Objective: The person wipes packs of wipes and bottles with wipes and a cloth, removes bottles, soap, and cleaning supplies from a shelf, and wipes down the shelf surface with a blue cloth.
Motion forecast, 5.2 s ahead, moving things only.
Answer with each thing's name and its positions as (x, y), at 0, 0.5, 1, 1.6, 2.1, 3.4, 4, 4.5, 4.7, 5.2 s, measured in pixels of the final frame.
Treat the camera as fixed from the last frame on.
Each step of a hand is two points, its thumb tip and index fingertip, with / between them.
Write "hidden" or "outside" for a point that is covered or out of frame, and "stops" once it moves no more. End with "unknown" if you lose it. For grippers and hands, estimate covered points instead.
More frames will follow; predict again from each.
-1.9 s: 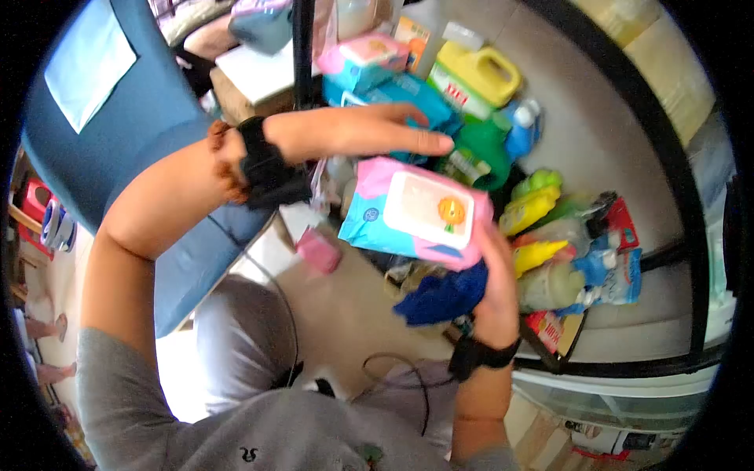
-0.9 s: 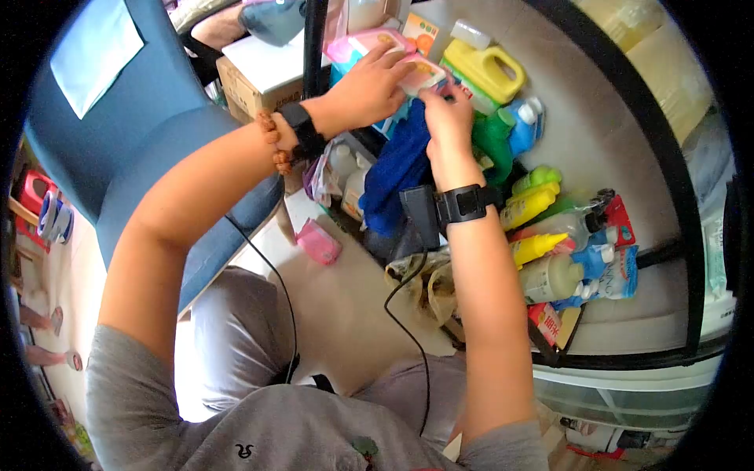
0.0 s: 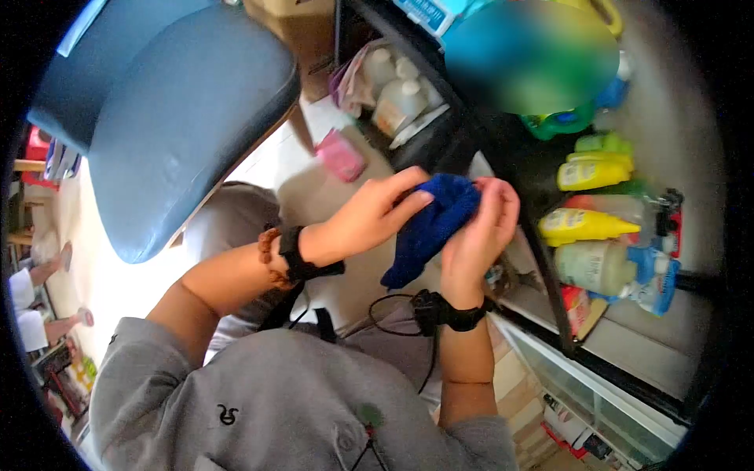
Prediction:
pink and blue wipes pack: (341, 155) (341, 155) (345, 159) (380, 181) (403, 220) (400, 252) (393, 224) (398, 246) (409, 221) (410, 223)
dark blue cloth: (431, 221) (376, 226) (393, 256) (407, 262) (454, 268) (447, 269) (430, 225) (427, 212) (456, 228) (447, 220)
left hand: (429, 200)/(425, 194) (435, 311)/(455, 285) (341, 160)/(361, 150) (371, 197)/(376, 161) (407, 206)/(418, 221) (395, 259)/(407, 251) (411, 237)/(412, 211) (398, 265)/(409, 229) (407, 246)/(416, 207) (413, 245)/(417, 206)
right hand: (495, 185)/(492, 180) (412, 222)/(389, 207) (408, 234)/(388, 236) (417, 240)/(414, 250) (464, 229)/(476, 211) (451, 220)/(446, 222) (461, 226)/(456, 210) (447, 207)/(446, 206) (471, 215)/(472, 204) (457, 206)/(455, 201)

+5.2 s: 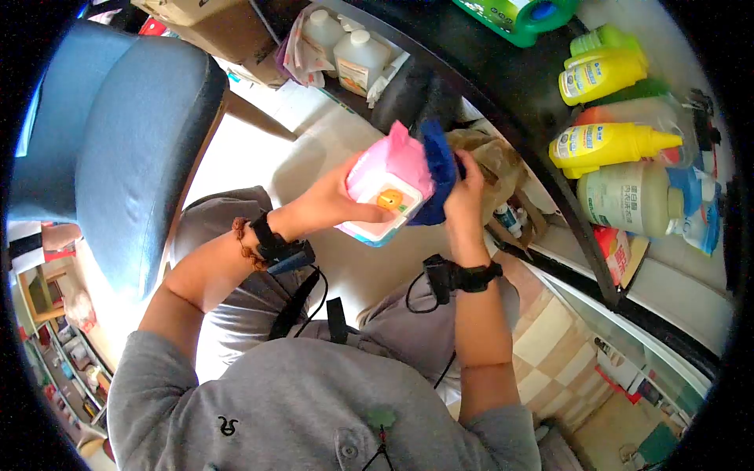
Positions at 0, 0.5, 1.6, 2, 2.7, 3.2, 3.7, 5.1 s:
pink and blue wipes pack: (386, 186) (353, 130) (373, 156) (374, 154) (358, 137) (356, 143) (373, 173) (365, 187)
dark blue cloth: (437, 172) (371, 190) (361, 197) (376, 180) (350, 184) (393, 208) (398, 184) (388, 164)
left hand: (391, 213)/(391, 164) (352, 127)/(360, 118) (367, 143)/(378, 148) (377, 158)/(391, 134) (332, 109)/(361, 109) (331, 118)/(372, 119) (360, 136)/(396, 156) (361, 153)/(392, 169)
right hand: (444, 152)/(442, 147) (368, 197)/(375, 173) (344, 229)/(345, 214) (379, 174)/(398, 131) (362, 196)/(351, 177) (360, 200)/(392, 171) (391, 203)/(406, 173) (385, 189)/(385, 150)

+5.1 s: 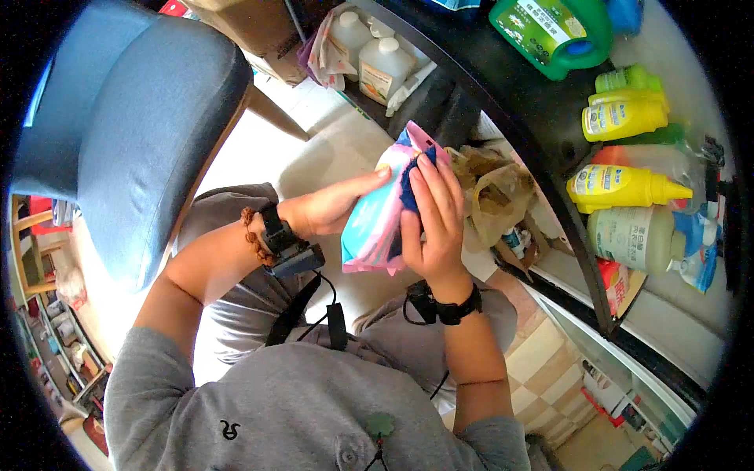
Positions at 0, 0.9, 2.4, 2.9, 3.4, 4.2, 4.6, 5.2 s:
pink and blue wipes pack: (386, 203) (382, 199) (500, 60) hidden outside outside outside outside
dark blue cloth: (415, 184) (438, 192) (456, 242) (440, 96) (429, 59) (426, 66) (454, 68) (444, 70)
left hand: (387, 169)/(413, 187) (378, 147)/(415, 174) outside unknown
right hand: (409, 208)/(413, 169) (449, 189)/(436, 169) (475, 163)/(478, 137) unknown

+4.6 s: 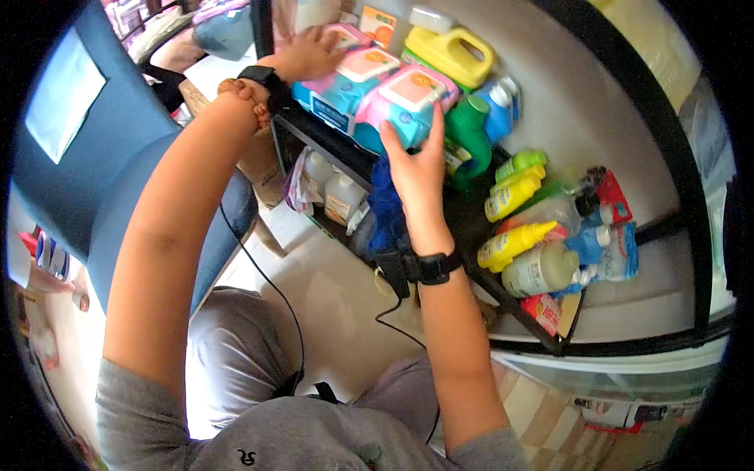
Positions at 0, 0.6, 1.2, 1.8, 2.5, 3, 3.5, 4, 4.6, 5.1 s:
pink and blue wipes pack: (406, 104) (412, 106) (399, 131) stops
dark blue cloth: (386, 206) (379, 205) (386, 264) (381, 292) (377, 316) (381, 314) (371, 305) (368, 320) (378, 320) (378, 320)
yellow nozzle bottle: (514, 244) (514, 244) (514, 244) (514, 244) (449, 224) (350, 291) (338, 300) stops
pale green bottle: (540, 270) (540, 270) (540, 270) (540, 270) (540, 270) (540, 270) (540, 270) (540, 270) (540, 269) (560, 303)
left hand: (333, 63)/(338, 48) (348, 74)/(365, 55) (379, 256)/(384, 247) (486, 266)/(499, 215) (460, 261)/(460, 204) (355, 300)/(353, 283) (339, 306)/(341, 293) (333, 299)/(338, 279) (491, 273)/(521, 252) (403, 279)/(432, 245)
right hand: (384, 125)/(436, 104) (391, 127)/(438, 112) (391, 259)/(427, 224) (353, 301)/(359, 279) (372, 311)/(379, 312) (376, 297)/(386, 294) (371, 307)/(374, 299) (370, 312)/(374, 300) (532, 267)/(579, 264) (538, 308)/(615, 307)

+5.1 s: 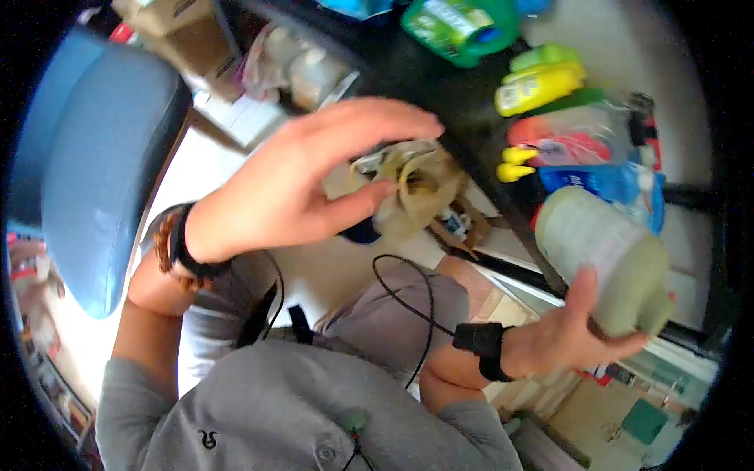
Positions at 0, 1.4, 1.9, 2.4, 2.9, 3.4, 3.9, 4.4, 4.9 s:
pale green bottle: (603, 259) hidden hidden (278, 213) stops
pair of small yellow nozzle caps: (515, 164) (515, 164) (512, 165) (406, 102) (107, 137) (118, 134) stops
clear bottle with pink liquid and black cap: (575, 134) (575, 134) (575, 134) (575, 134) (575, 134) (575, 134) (575, 134) (604, 157) (453, 223)
left hand: (378, 185)/(432, 131) (313, 192)/(331, 167) (473, 152)/(494, 133) (268, 94)/(283, 30) (111, 144)/(98, 117) (103, 124)/(85, 94) (570, 134)/(595, 91) (586, 150)/(615, 118) (404, 241)/(450, 179)
right hand: (579, 261)/(665, 292) (283, 250)/(291, 222) (523, 146)/(528, 163) (406, 102)/(416, 88) (102, 128)/(100, 123) (142, 116)/(140, 95) (608, 153)/(645, 151) (593, 156)/(642, 145) (436, 251)/(493, 176)

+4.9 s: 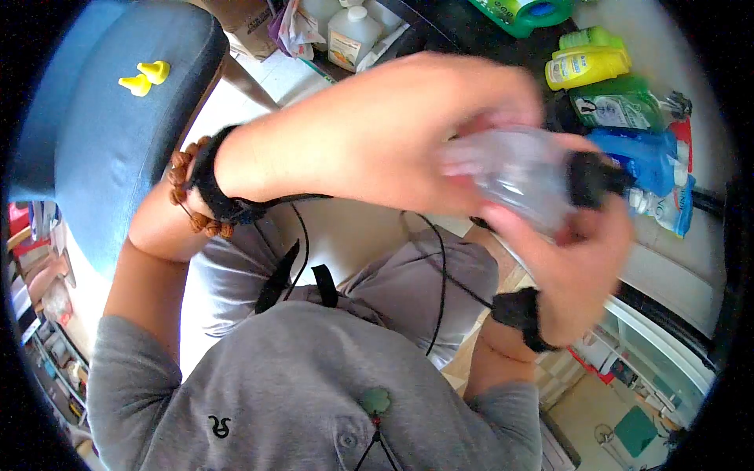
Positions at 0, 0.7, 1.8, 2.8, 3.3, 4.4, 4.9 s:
clear bottle with pink liquid and black cap: (524, 174) (359, 143) (371, 144) stops
green pump bottle: (620, 106) (620, 106) (630, 110) (373, 125) (318, 109) (390, 106) (390, 106)
left hand: (471, 188)/(523, 129) (350, 157)/(364, 132) (638, 119)/(671, 77) (355, 107)/(398, 60) (320, 115)/(327, 90) (658, 97)/(676, 79) (644, 82)/(664, 57)
right hand: (500, 204)/(558, 135) (358, 140)/(370, 133) (669, 97)/(677, 96) (416, 120)/(428, 70) (323, 108)/(322, 98) unknown

